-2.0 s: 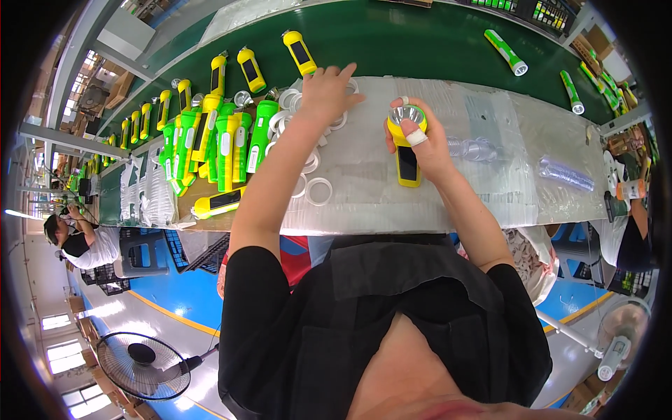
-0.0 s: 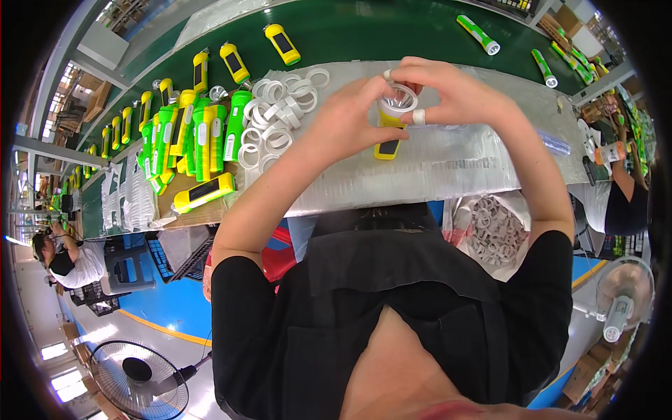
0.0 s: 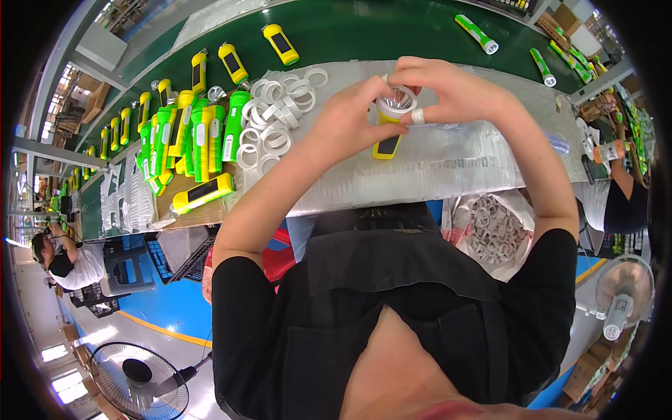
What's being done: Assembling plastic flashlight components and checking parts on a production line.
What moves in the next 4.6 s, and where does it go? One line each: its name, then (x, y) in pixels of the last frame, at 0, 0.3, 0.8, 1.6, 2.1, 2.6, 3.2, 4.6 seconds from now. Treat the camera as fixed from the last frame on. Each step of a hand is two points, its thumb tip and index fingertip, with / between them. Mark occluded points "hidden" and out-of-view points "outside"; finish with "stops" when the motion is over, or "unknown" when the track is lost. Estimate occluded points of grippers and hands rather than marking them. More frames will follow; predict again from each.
yellow and green flashlight: (390, 128) (391, 131) (393, 131) (390, 53) (459, 26) (473, 30) stops
yellow and green flashlight: (280, 44) (280, 44) (280, 44) (280, 44) (295, 35) (414, 125) (400, 177) (379, 147)
white plastic ring: (396, 101) (401, 96) (406, 92) (415, 46) (443, 43) (486, 43) stops
left hand: (402, 130)/(387, 98) (409, 122)/(393, 94) (414, 121)/(401, 92) (390, 74)/(386, 48) (313, 48)/(305, 36) (386, 109)/(381, 86) (386, 135)/(404, 132) (367, 123)/(383, 106)
right hand: (409, 115)/(394, 85) (398, 109)/(414, 85) (405, 103)/(411, 79) (412, 35)/(410, 37) (462, 34)/(472, 28) (404, 104)/(392, 96) (389, 144)/(377, 134) (374, 120)/(359, 113)

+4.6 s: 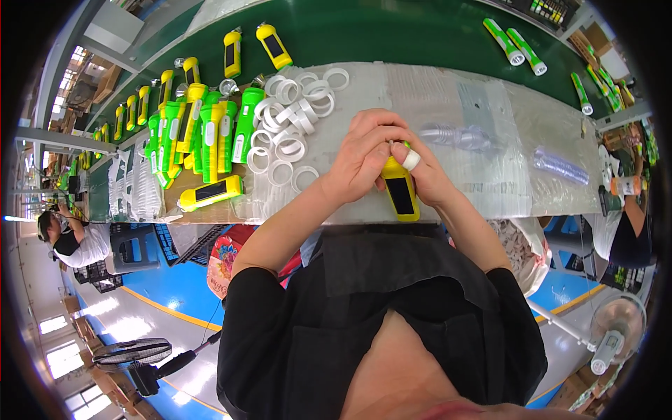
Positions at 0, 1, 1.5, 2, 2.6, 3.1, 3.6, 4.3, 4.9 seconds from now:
yellow and green flashlight: (398, 184) (398, 140) (408, 148) (409, 144) (412, 151) (411, 147) (413, 149) (412, 142) (451, 40)
yellow and green flashlight: (274, 47) (274, 47) (274, 47) (274, 47) (274, 47) (274, 47) (274, 47) (274, 47) (295, 30)
white plastic ring: (335, 79) (384, 98) (416, 108) (422, 97) (427, 110) (427, 102) (428, 105) (454, 103) (484, 46)
left hand: (387, 143)/(406, 124) (387, 126)/(385, 105) (418, 140)/(406, 107) (431, 131)/(416, 100) (434, 132)/(422, 102) (435, 132)/(421, 103) (436, 128)/(419, 99) (417, 169)/(410, 89) (338, 43)/(321, 20)
right hand: (395, 141)/(379, 128) (397, 105)/(388, 80) (429, 126)/(418, 92) (419, 116)/(445, 89) (424, 133)/(432, 86) (418, 115)/(442, 88) (416, 103)/(436, 73) (450, 102)/(440, 83) (482, 37)/(480, 32)

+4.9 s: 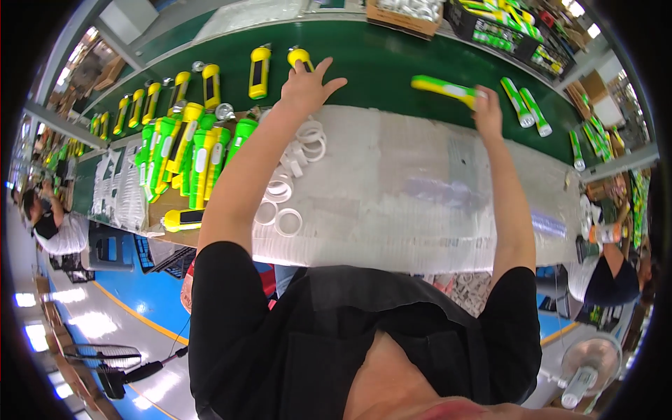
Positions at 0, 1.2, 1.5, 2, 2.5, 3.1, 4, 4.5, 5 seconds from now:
yellow and green flashlight: (448, 91) (516, 149) stops
yellow and green flashlight: (301, 67) (377, 258) (396, 258) (421, 255) (375, 259) (372, 203) (373, 207) (383, 212) (389, 210)
white plastic ring: (480, 101) (525, 166) stops
white plastic ring: (288, 222) (288, 222) (288, 222) (288, 222) (288, 222) (292, 219) (367, 177) (395, 183) (410, 172)
clear plastic lens: hidden hidden hidden hidden (368, 221) (373, 175) (369, 175) (395, 177) hidden
left hand: (339, 83)/(327, 57) (386, 199)/(397, 205) (408, 221)/(430, 202) (412, 197)/(418, 166) (359, 229)/(380, 210) (286, 234)/(313, 218) (367, 204)/(372, 176) (397, 207)/(393, 178) (409, 198)/(409, 171)
right hand: (479, 91)/(478, 86) (381, 227)/(360, 216) (409, 208)/(394, 197) (440, 211)/(423, 198) (367, 230)/(355, 212) (369, 181)/(359, 157) (373, 190)/(377, 148) (405, 196)/(406, 174) (402, 179)/(438, 155)

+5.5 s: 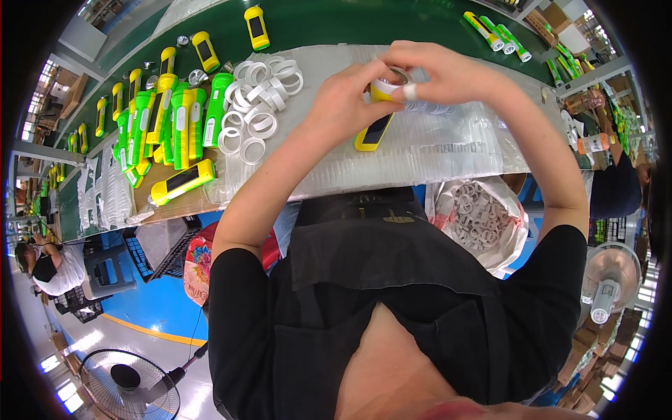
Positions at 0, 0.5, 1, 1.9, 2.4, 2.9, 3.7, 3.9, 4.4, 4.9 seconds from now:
yellow and green flashlight: (378, 119) (376, 119) (376, 119) (374, 113) (361, 74) (469, 25) (494, 28) stops
yellow and green flashlight: (256, 27) (256, 27) (256, 27) (256, 27) (256, 27) (278, 13) (389, 146) (394, 146) (461, 129) (445, 121)
white plastic ring: (390, 82) (386, 81) (390, 77) (406, 73) (389, 51) (428, 44) (505, 41) stops
left hand: (397, 106)/(388, 80) (395, 103)/(385, 76) (397, 104)/(386, 76) (384, 114)/(376, 81) (376, 80)/(361, 68) (299, 43)/(293, 35) (362, 89)/(375, 94) (364, 100)/(378, 114) (400, 113)/(395, 83) (399, 114)/(401, 87)
right hand: (390, 105)/(398, 72) (378, 88)/(396, 62) (386, 85)/(400, 61) (398, 63)/(394, 62) (387, 38)/(378, 41) (462, 30)/(475, 24) (379, 137)/(351, 135) (369, 131)/(349, 124) (438, 112)/(418, 104) (413, 111)/(395, 105)

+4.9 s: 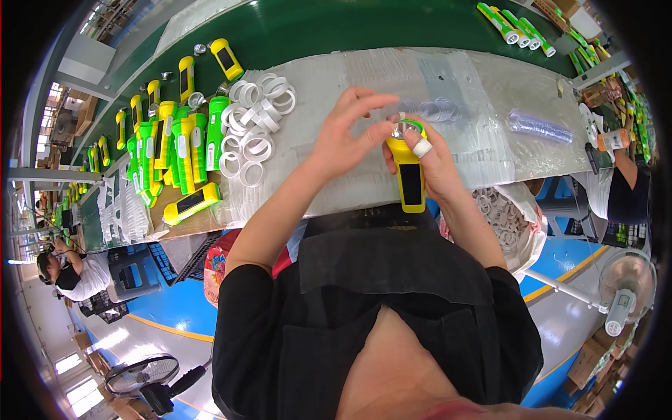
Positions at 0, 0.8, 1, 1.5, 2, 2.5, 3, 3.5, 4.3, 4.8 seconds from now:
yellow and green flashlight: (408, 170) (345, 117) (345, 120) (344, 118) (346, 122) (359, 125) (364, 126) (369, 125) (366, 124) (353, 89)
white plastic ring: hidden hidden hidden (315, 78) (332, 87) (362, 91) (366, 88) (374, 83) (393, 80) (379, 50)
clear plastic lens: (394, 113) (357, 82) (348, 86) (346, 87) (343, 87) (368, 88) (372, 82) hidden hidden hidden
left hand: (392, 131)/(393, 100) (302, 83)/(300, 56) (288, 90)/(290, 65) (331, 105)/(322, 87) (347, 116)/(343, 88) (382, 119)/(364, 88) (386, 110)/(369, 82) (391, 109)/(376, 82) (373, 127)/(363, 72) (371, 94)/(356, 88)
right hand: (407, 127)/(389, 119) (346, 93)/(334, 82) (344, 85)/(334, 76) (339, 91)/(330, 75) (351, 93)/(347, 60) (386, 105)/(369, 77) (375, 98)/(377, 66) (376, 86)/(388, 66) (387, 71)/(386, 63) (374, 33)/(366, 40)

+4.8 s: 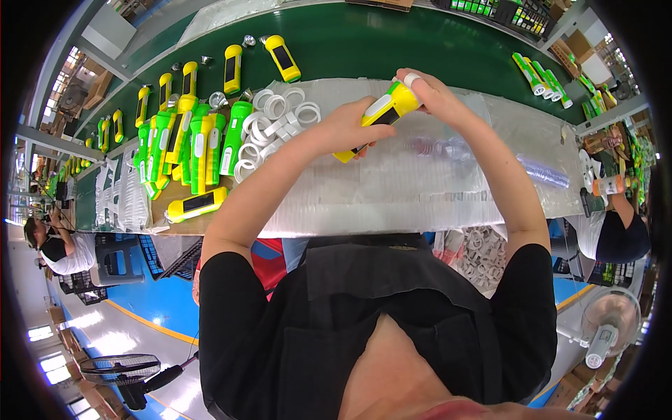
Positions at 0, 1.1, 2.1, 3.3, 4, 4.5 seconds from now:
yellow and green flashlight: (378, 121) (525, 77) stops
yellow and green flashlight: (282, 58) (400, 142) (399, 228) (401, 215) (375, 153) (378, 158)
white plastic ring: (412, 90) (533, 91) stops
white plastic ring: hidden hidden hidden (309, 119) (311, 110) (365, 115)
clear plastic lens: hidden hidden hidden (387, 172) (375, 119) hidden
left hand: (395, 129)/(380, 120) (385, 185)/(398, 159) (385, 168)/(397, 165) (382, 176)/(399, 159) (319, 121)/(313, 101) (369, 143)/(367, 117)
right hand: (406, 70)/(395, 74) (408, 99)/(386, 107) (390, 174)/(372, 165) (388, 173)/(372, 164) (368, 122)/(363, 105) (374, 120)/(366, 97)

